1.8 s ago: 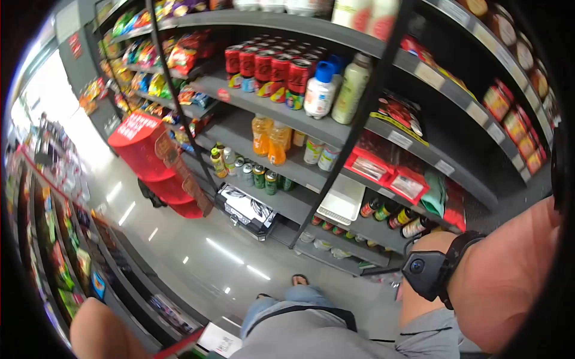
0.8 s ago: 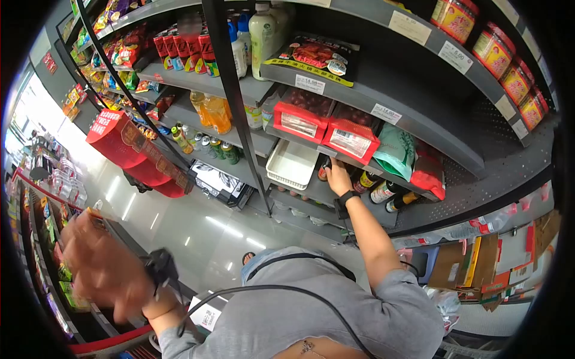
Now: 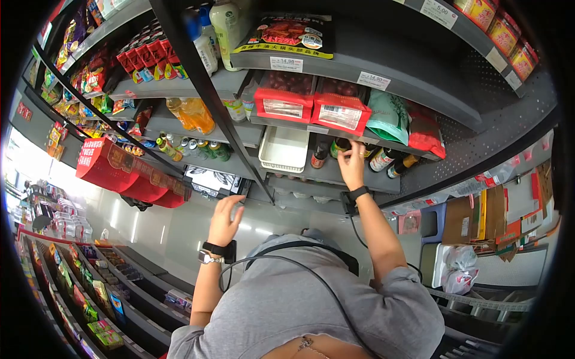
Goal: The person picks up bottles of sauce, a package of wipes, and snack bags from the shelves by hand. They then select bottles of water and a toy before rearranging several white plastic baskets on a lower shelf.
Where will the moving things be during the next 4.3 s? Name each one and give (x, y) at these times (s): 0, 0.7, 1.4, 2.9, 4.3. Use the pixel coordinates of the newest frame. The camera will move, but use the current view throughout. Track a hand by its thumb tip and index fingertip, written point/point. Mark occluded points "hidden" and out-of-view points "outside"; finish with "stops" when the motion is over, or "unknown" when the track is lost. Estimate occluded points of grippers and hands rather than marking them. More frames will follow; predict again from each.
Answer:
left hand: (243, 209)/(242, 197) (315, 159)/(315, 139) (325, 150)/(319, 136) (316, 185)/(311, 166) (308, 199)/(302, 182)
right hand: (339, 151)/(348, 138) (347, 142)/(351, 140) (350, 147)/(355, 140) (361, 146)/(368, 144) (389, 150)/(396, 148)

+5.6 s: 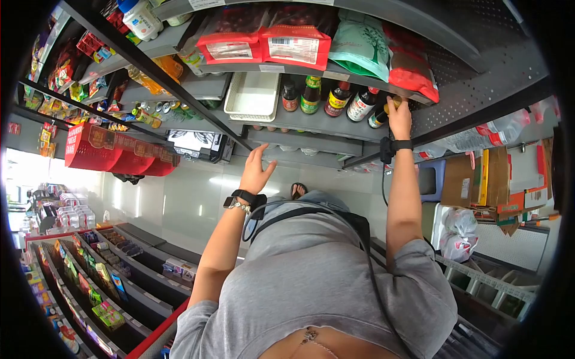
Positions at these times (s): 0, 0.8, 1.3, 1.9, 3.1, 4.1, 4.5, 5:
left hand: (274, 163)/(266, 146) (252, 196)/(246, 183) (219, 260)/(222, 259) (212, 264)/(214, 264) (204, 272)/(205, 271) (204, 271)/(208, 272) (215, 228)/(223, 227) (259, 234)/(263, 233)
right hand: (389, 97)/(399, 94) (357, 183)/(361, 176) (336, 234)/(337, 232) (273, 203)/(276, 198) (202, 184)/(204, 181) (131, 215)/(133, 214) (143, 243)/(146, 242) (180, 243)/(183, 243)

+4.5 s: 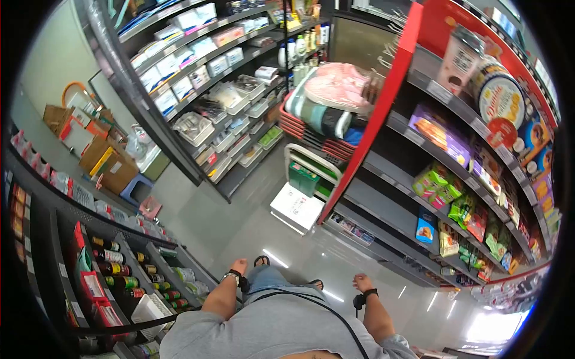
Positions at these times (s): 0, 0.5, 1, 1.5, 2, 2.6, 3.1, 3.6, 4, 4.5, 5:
left hand: (247, 262)/(245, 259) (215, 239)/(216, 237) (203, 244)/(204, 245) (207, 193)/(207, 191) (205, 138)/(204, 134) (207, 134)/(202, 128) (210, 134)/(203, 128) (210, 134)/(204, 128) (208, 134)/(204, 127) (201, 129)/(198, 125) (193, 127)/(189, 124)
right hand: (354, 278)/(354, 277) (297, 265)/(298, 263) (288, 237)/(292, 236) (285, 191)/(286, 191) (237, 140)/(237, 138) (224, 122)/(219, 115) (222, 117)/(218, 115) (222, 123)/(219, 118) (218, 124)/(219, 119) (233, 122)/(229, 115) (236, 119)/(233, 114)

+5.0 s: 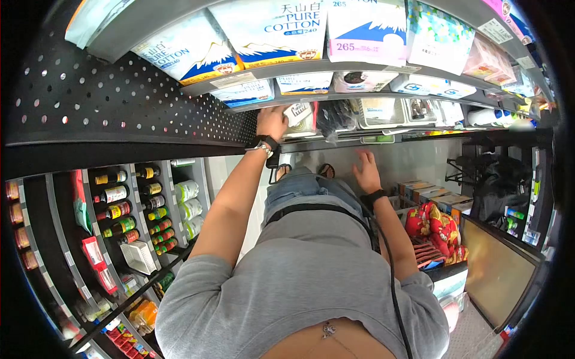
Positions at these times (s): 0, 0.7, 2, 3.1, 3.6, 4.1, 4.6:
left hand: (285, 116)/(284, 103) (294, 133)/(301, 119) (275, 130)/(262, 118) (268, 145)/(253, 130) (272, 148)/(255, 137) stops
right hand: (355, 166)/(358, 152) (364, 161)/(367, 148) (404, 129)/(403, 122) (423, 114)/(431, 109) (412, 113)/(416, 109) (409, 113)/(417, 108) (425, 112)/(429, 106)

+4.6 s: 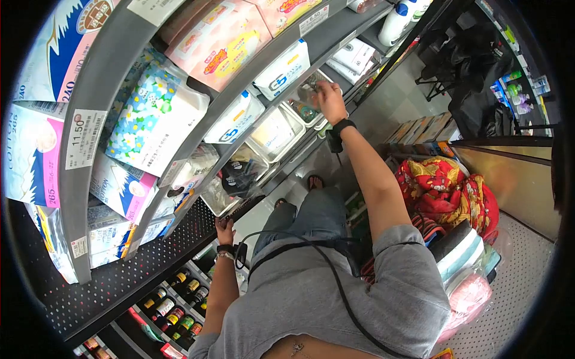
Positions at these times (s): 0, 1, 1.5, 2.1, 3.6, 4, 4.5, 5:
white and pink package of wipes: (361, 4) (361, 4) (361, 4) (361, 4) (361, 4) (361, 4) (361, 4) (373, 6)
left hand: (230, 220)/(216, 217) (227, 224)/(214, 220) (231, 223)/(218, 218) (232, 231)/(219, 223) (235, 217)/(230, 210) (249, 230)/(248, 218) (237, 251)/(239, 240) (232, 214)/(233, 203)
right hand: (318, 92)/(317, 82) (309, 90)/(304, 70) (351, 102)/(354, 96) (318, 133)/(318, 133) (353, 85)/(359, 86) (305, 178)/(315, 171) (301, 205)/(314, 194) (355, 18)/(388, 6)

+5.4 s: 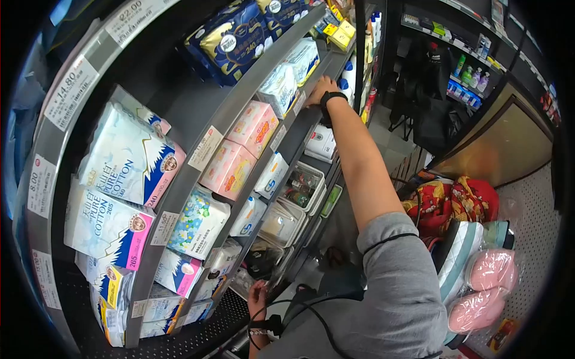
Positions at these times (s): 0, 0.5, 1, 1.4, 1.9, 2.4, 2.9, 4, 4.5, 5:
white and pink package of wipes: (316, 89) (347, 134) (322, 133) (323, 136) (325, 138) (323, 140) (319, 149) stops
left hand: (263, 287)/(261, 281) (272, 278)/(270, 271) (276, 282)/(274, 277) (276, 283)/(273, 277) (276, 287)/(274, 281) (283, 291)/(280, 285) (281, 288)/(279, 282) (280, 287)/(279, 281) (284, 332)/(285, 324) outside/(324, 356)
right hand: (302, 108)/(315, 85) (343, 156)/(360, 129) (324, 149)/(325, 123) (325, 153)/(325, 123) (327, 164)/(346, 131) (330, 165)/(344, 136) (326, 172)/(341, 146) (334, 212)/(336, 204) (315, 293)/(317, 283) outside/(362, 352)

